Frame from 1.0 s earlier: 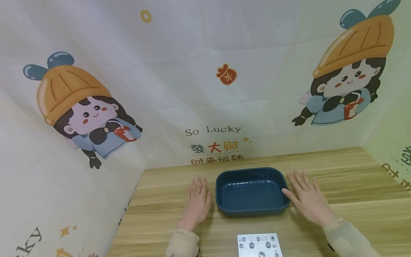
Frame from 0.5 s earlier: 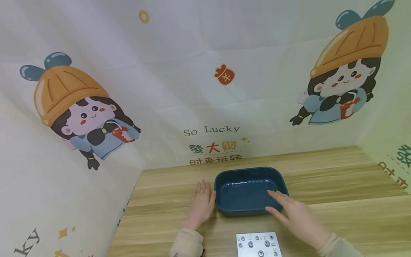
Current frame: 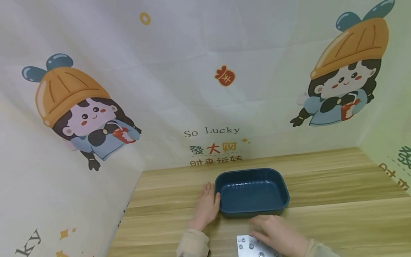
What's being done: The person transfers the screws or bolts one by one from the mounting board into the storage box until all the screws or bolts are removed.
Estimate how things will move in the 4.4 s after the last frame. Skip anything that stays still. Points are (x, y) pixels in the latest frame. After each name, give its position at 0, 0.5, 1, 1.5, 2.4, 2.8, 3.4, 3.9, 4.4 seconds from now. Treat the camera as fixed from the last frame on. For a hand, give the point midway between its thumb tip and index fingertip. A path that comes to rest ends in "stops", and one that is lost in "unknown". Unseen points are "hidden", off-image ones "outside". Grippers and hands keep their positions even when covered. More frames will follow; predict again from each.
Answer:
long thin metal screw: (243, 240) (244, 237) hidden hidden (243, 206) (251, 184) (251, 193) (251, 200) (251, 200)
right hand: (240, 221) (233, 231) (233, 232) (234, 230) (236, 196) (244, 180) (244, 186) (245, 187) (238, 215)

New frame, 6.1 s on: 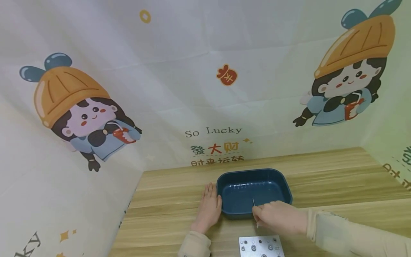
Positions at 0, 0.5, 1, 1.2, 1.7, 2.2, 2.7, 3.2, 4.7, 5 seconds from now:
long thin metal screw: (258, 223) (249, 188) (247, 188) (247, 193) (246, 196) (234, 188) stops
short silver screw: (274, 240) (274, 240) (274, 240) (274, 240) (274, 240) (274, 240) (274, 240) hidden (272, 233) (264, 219)
right hand: (249, 216) (241, 182) (238, 181) (238, 185) (240, 187) (239, 180) (247, 198) (253, 225) (257, 220) (253, 207)

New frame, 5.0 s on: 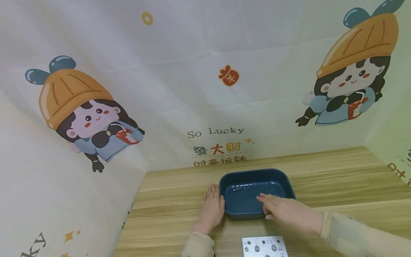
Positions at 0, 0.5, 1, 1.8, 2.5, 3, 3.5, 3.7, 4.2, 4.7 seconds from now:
short silver screw: (267, 219) (262, 194) (256, 184) (256, 197) (261, 201) stops
right hand: (256, 207) (252, 186) (248, 178) (245, 188) (245, 190) (241, 213) (232, 233) stops

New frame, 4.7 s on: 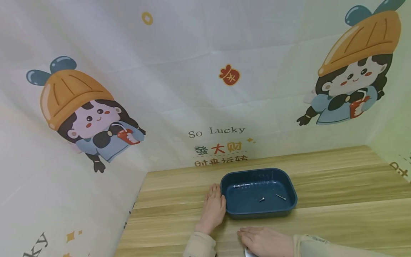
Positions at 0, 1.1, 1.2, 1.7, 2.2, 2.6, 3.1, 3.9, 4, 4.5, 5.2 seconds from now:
short silver screw: hidden (247, 194) (247, 189) (252, 183) (258, 189) (259, 189) (273, 195) stops
right hand: (233, 234) (238, 188) (239, 183) (244, 178) (248, 184) (248, 182) (249, 201) (266, 243) (266, 245) (266, 247) (270, 250)

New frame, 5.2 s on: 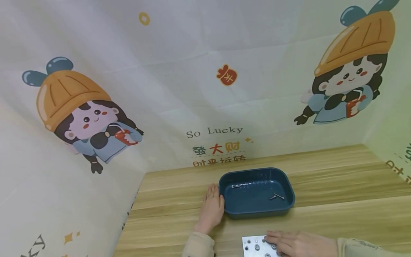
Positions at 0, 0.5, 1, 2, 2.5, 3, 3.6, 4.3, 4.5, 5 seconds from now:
short silver screw: (280, 253) (280, 245) (263, 191) (257, 192) stops
right hand: (268, 249) (262, 229) (252, 184) (245, 181) (244, 183) (245, 188) (247, 226) (250, 247) stops

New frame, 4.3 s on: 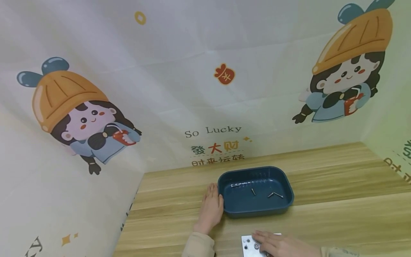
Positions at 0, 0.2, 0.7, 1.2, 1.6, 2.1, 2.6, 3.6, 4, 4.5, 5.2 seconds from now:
wide-headed silver bolt: (266, 253) (265, 253) (265, 253) (263, 245) (260, 201) (258, 188) (258, 193) hidden hidden (267, 196) (267, 196)
right hand: (249, 247) (251, 248) (252, 248) (248, 231) (247, 191) (246, 179) (248, 186) (245, 187) (242, 202) (236, 237) (234, 254)

